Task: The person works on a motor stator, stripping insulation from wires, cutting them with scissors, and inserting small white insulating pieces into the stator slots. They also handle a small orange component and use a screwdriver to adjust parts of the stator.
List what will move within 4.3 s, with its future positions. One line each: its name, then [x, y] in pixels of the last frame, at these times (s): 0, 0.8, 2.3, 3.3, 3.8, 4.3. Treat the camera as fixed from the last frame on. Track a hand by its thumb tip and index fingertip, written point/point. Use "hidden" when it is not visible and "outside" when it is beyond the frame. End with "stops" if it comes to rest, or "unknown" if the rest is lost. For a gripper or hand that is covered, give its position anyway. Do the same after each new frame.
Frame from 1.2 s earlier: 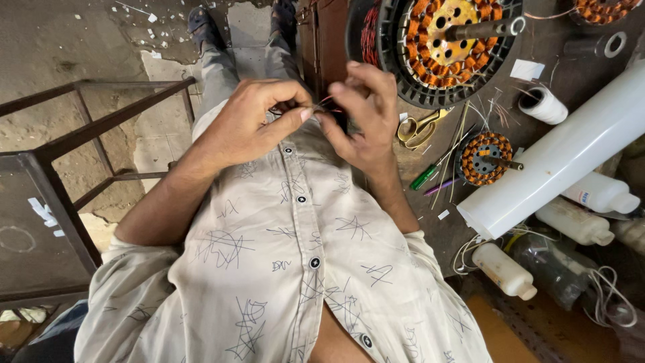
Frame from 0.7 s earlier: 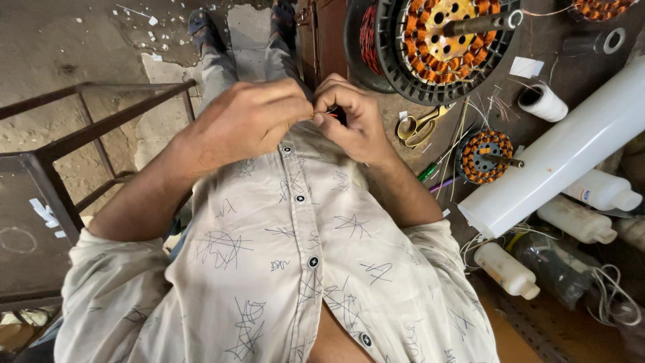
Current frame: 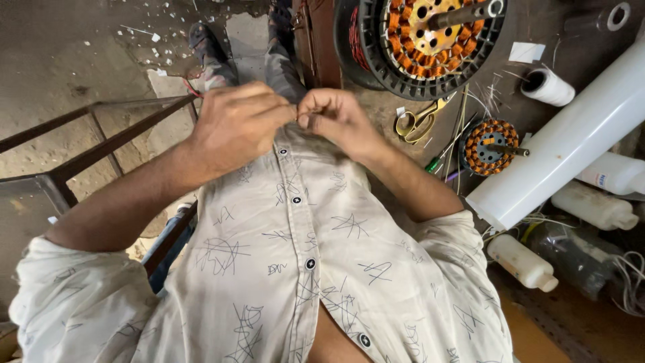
thin red and black wires: [297, 109] [301, 118] [278, 61] [278, 107] [338, 129] [442, 126]
left hand: [278, 111]/[290, 113] [287, 120]/[287, 113] [270, 83]/[264, 78] [268, 92]/[281, 88] [313, 135]/[319, 119] [365, 89]/[363, 39]
right hand: [303, 122]/[306, 118] [304, 122]/[309, 117] [295, 56]/[294, 58] [279, 98]/[272, 82] [319, 127]/[332, 124] [449, 121]/[431, 113]

